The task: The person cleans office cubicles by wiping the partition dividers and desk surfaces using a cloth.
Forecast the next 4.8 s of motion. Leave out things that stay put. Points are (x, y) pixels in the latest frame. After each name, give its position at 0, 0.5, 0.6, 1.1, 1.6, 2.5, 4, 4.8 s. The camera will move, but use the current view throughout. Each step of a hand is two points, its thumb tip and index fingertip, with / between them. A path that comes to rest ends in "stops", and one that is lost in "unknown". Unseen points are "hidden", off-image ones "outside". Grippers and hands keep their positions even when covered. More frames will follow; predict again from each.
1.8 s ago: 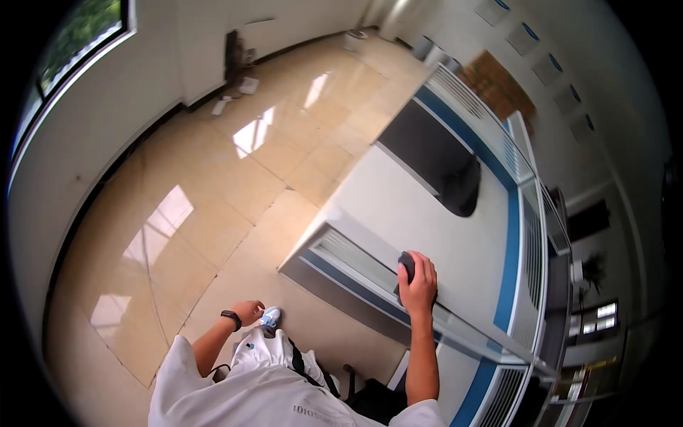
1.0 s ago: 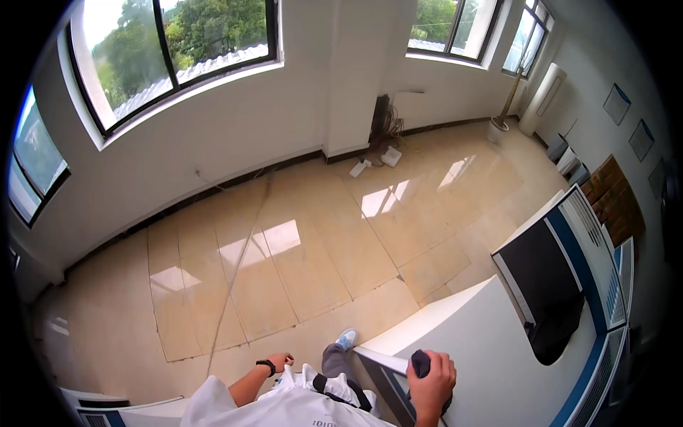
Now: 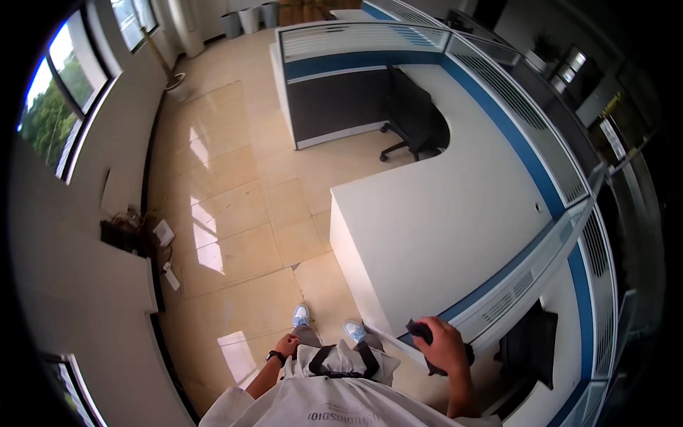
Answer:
dark gray cleaning cloth: (423, 334) (370, 335) (364, 322) (405, 270) (408, 306) (396, 312) (478, 258) (524, 227)
left hand: (297, 340)/(298, 339) (261, 335)/(263, 338) (263, 333)/(264, 336) (282, 273)/(284, 275) (319, 244)/(319, 245) (357, 226)/(357, 227) (347, 240)/(338, 228) (332, 244)/(325, 233)
right hand: (416, 337)/(421, 322) (369, 328)/(376, 322) (362, 316)/(369, 310) (406, 280)/(417, 275) (396, 317)/(410, 327) (390, 308)/(404, 319) (476, 265)/(479, 267) (525, 231)/(523, 235)

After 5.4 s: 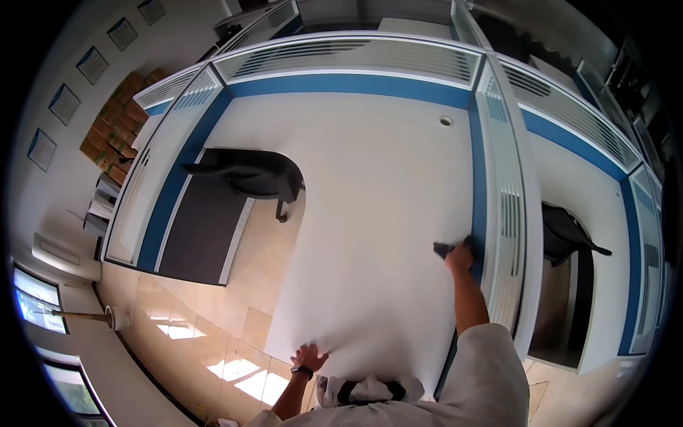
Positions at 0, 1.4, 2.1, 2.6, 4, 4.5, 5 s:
dark gray cleaning cloth: (450, 250) (399, 360) (428, 240) (438, 154) (354, 363) (363, 339) (397, 238)
left hand: (328, 357)/(315, 354) (289, 352)/(273, 325) (285, 365)/(262, 336) (279, 369)/(257, 345) (291, 345)/(285, 328) (288, 349)/(284, 338) (282, 297)/(288, 301)
right hand: (453, 251)/(460, 247) (390, 364)/(404, 358) (420, 243)/(426, 243) (434, 155)/(440, 156) (343, 368)/(357, 363) (355, 344)/(365, 337) (390, 241)/(398, 235)

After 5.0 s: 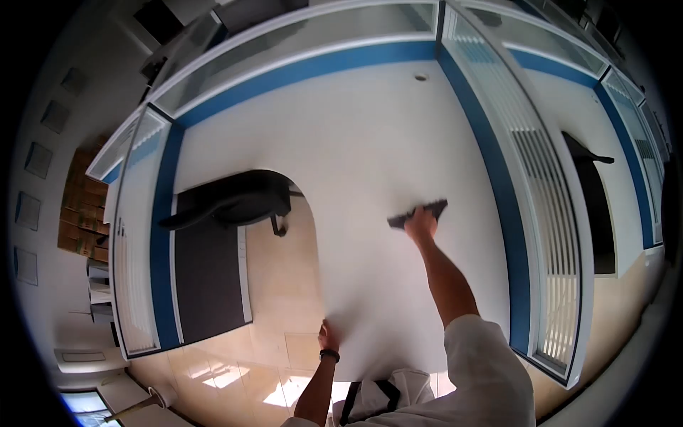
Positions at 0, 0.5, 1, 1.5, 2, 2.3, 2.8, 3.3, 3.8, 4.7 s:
dark gray cleaning cloth: (418, 213) (400, 110) (410, 182) (396, 343) (356, 358) (344, 347) (345, 312) (373, 356) (372, 331) (412, 135)
left hand: (324, 319)/(330, 320) (324, 326)/(332, 334) (329, 318)/(332, 324) (347, 360)/(343, 352) (304, 396)/(309, 395) (308, 408)/(315, 406) (250, 343)/(256, 345) (211, 219)/(209, 209) (229, 210)/(228, 198) (223, 213)/(224, 198)
right hand: (413, 219)/(418, 210) (396, 108)/(409, 107) (402, 189)/(413, 184) (389, 353)/(398, 349) (345, 366)/(354, 362) (334, 359)/(341, 359) (331, 322)/(339, 322) (365, 361)/(374, 365) (358, 333)/(369, 333) (407, 146)/(411, 141)

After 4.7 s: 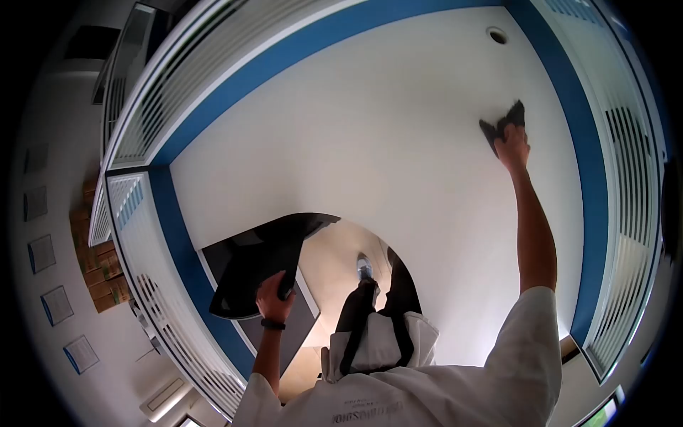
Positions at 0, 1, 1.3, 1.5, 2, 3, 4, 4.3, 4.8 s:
dark gray cleaning cloth: (504, 126) (456, 296) (423, 223) (378, 194) (487, 155) (475, 313) (498, 304) (554, 231) (517, 36)
left hand: (291, 291)/(284, 274) (297, 290)/(291, 276) (296, 295)/(289, 280) (295, 297)/(287, 281) (389, 326)/(402, 281) unknown
right hand: (500, 141)/(505, 135) (435, 305)/(444, 302) (399, 241)/(410, 232) (360, 223)/(369, 209) (482, 164)/(495, 161) (466, 315)/(469, 322) (498, 305)/(503, 313) (553, 225)/(560, 232) (511, 23)/(521, 25)

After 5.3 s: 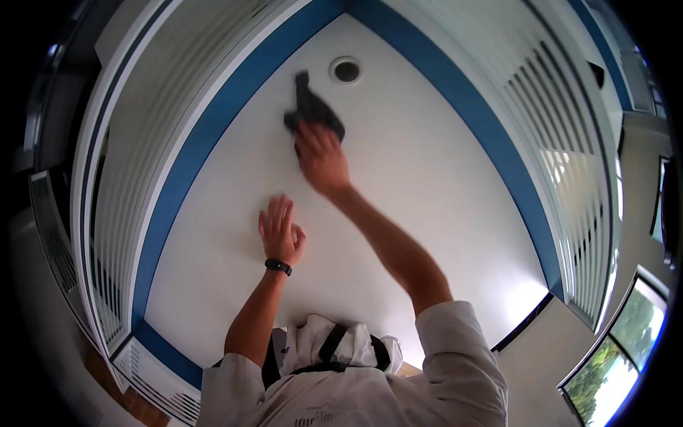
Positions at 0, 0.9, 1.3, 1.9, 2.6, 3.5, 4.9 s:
dark gray cleaning cloth: (313, 114) (436, 227) (291, 96) (331, 214) (405, 300) (232, 248) (376, 270)
right hand: (306, 155)/(299, 135) (420, 231)/(454, 219) (281, 109)/(298, 77) (331, 239)/(340, 203) (440, 351)/(439, 352) (440, 349)/(439, 350) (443, 346)/(441, 346)

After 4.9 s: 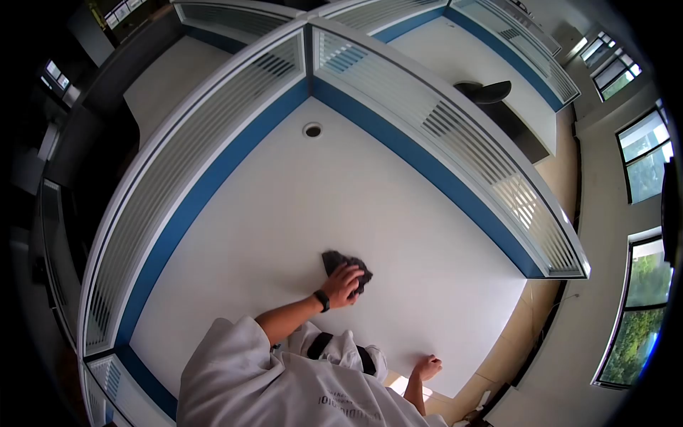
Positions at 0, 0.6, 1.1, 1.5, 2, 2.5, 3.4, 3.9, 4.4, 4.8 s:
dark gray cleaning cloth: (347, 270) (245, 302) (283, 301) (280, 257) (249, 180) (256, 245) (263, 332) (264, 322) (329, 302) (235, 331)
left hand: (356, 295)/(353, 287) (258, 311)/(245, 294) (303, 317)/(297, 296) (296, 270)/(293, 247) (261, 183)/(251, 166) (271, 254)/(262, 234) (266, 346)/(259, 338) (256, 423)/(252, 421) (246, 422)/(245, 422) (246, 421)/(246, 421)
right hand: (435, 357)/(433, 360) (429, 354)/(429, 358) (430, 354)/(429, 357) (432, 356)/(430, 359) (433, 359)/(431, 366) (431, 354)/(429, 358) (317, 329)/(308, 317) (276, 333)/(276, 323) (332, 314)/(335, 296) (229, 343)/(225, 329)

